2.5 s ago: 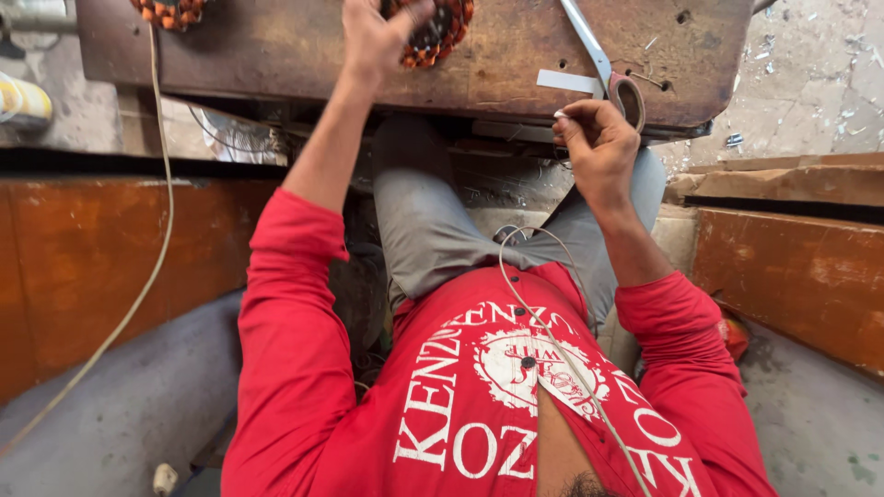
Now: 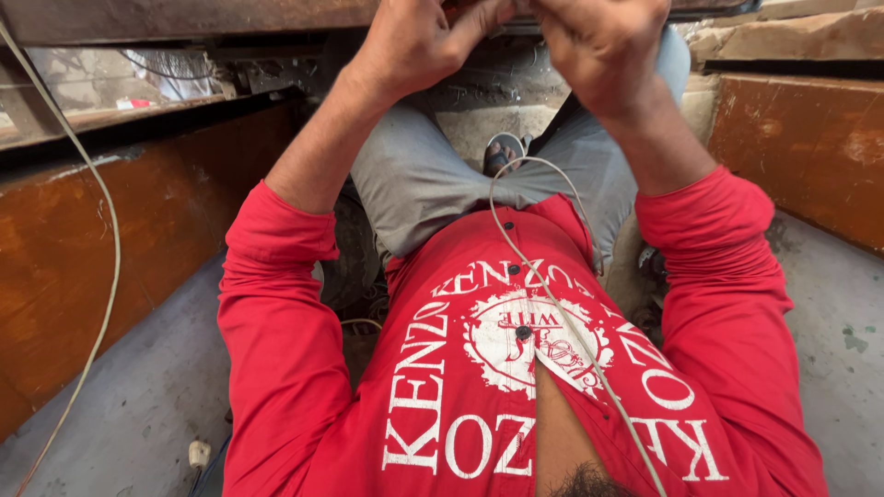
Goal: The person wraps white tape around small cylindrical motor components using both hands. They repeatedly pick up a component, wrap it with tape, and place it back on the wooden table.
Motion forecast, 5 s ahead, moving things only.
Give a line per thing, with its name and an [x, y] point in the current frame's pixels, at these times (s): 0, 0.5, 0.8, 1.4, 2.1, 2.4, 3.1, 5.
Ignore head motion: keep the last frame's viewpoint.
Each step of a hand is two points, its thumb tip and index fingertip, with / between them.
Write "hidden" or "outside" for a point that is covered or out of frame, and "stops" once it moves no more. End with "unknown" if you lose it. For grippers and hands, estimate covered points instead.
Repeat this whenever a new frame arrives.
left hand: [503, 11]/[502, 1] [485, 11]/[484, 3] [502, 22]/outside [501, 53]/[485, 0] outside outside outside outside

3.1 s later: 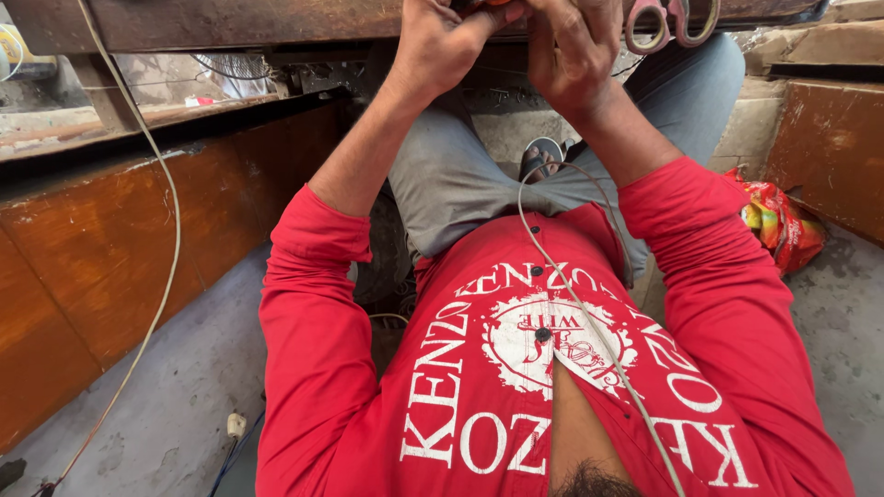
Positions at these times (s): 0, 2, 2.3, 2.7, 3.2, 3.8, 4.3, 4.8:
motor stator with copper coils: [483, 4] [466, 8] [433, 44] [336, 27] stops
scissors with pink handles: [668, 15] [668, 15] [668, 15] [652, 35] [638, 52] [564, 68] [565, 71] [568, 61]
white insulating tape strip: hidden outside outside [554, 6] outside outside outside outside
left hand: [515, 9]/[512, 1] outside [472, 12]/outside [520, 19]/outside outside outside outside outside
right hand: [545, 0]/outside outside [563, 44]/[566, 9] [598, 17]/outside [603, 90]/[643, 19] [545, 122]/[556, 31] [540, 124]/[558, 33] [529, 121]/[575, 14]

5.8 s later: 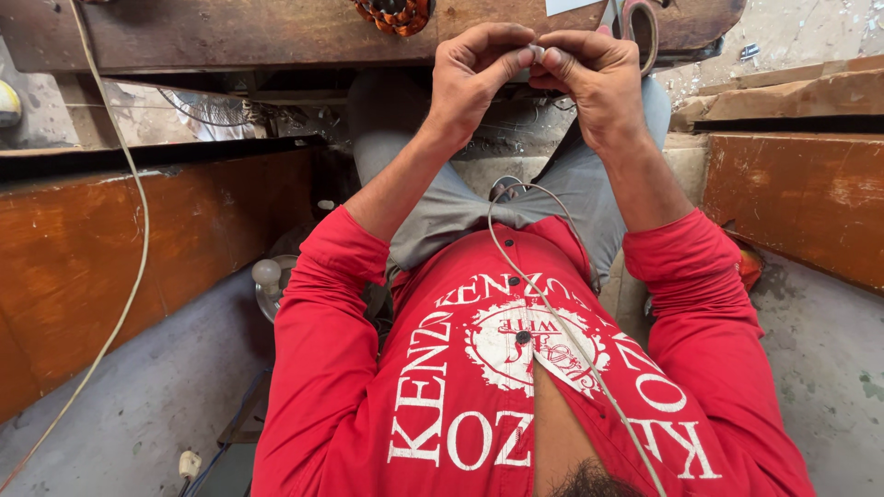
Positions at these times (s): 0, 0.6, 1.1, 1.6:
motor stator with copper coils: [394, 11] [394, 11] [394, 11] [470, 24]
small white tape piece: [536, 52] [537, 51] [564, 52] [552, 36]
left hand: [525, 56]/[529, 36] [527, 65]/[512, 13] unknown
right hand: [549, 53]/[542, 41] [545, 55]/[539, 39] [567, 52]/[571, 45] [552, 42]/[561, 34]

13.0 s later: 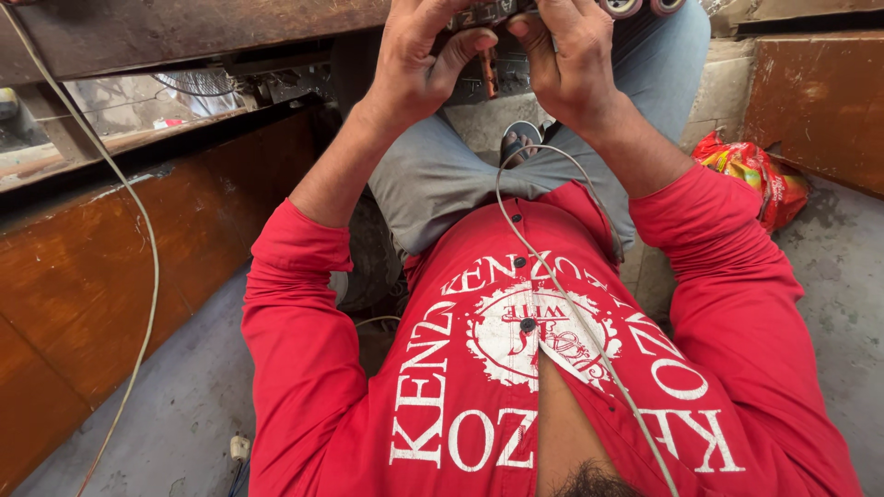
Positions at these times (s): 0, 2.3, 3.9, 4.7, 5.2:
motor stator with copper coils: [483, 14] [342, 46] stops
scissors with pink handles: [641, 6] hidden [524, 83] [540, 75] [543, 82]
left hand: [488, 37]/outside outside outside unknown
right hand: [516, 13]/outside outside [525, 127]/[531, 36] [534, 96]/[542, 2] [528, 104]/[557, 5]

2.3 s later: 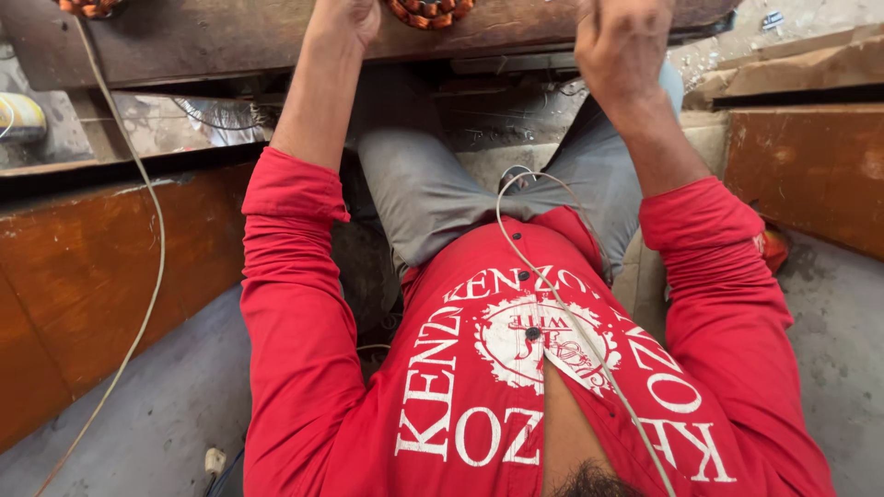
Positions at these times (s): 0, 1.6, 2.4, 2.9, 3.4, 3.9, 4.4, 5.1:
scissors with pink handles: hidden [531, 69] [546, 52] [550, 52] [554, 46] outside stops
left hand: outside/[431, 2] outside unknown
right hand: [573, 6]/[585, 5] [527, 129]/[534, 50] [536, 99]/[544, 20] [530, 108]/[558, 19] [556, 74]/outside [554, 5]/outside [555, 6]/outside [524, 57]/[529, 45]

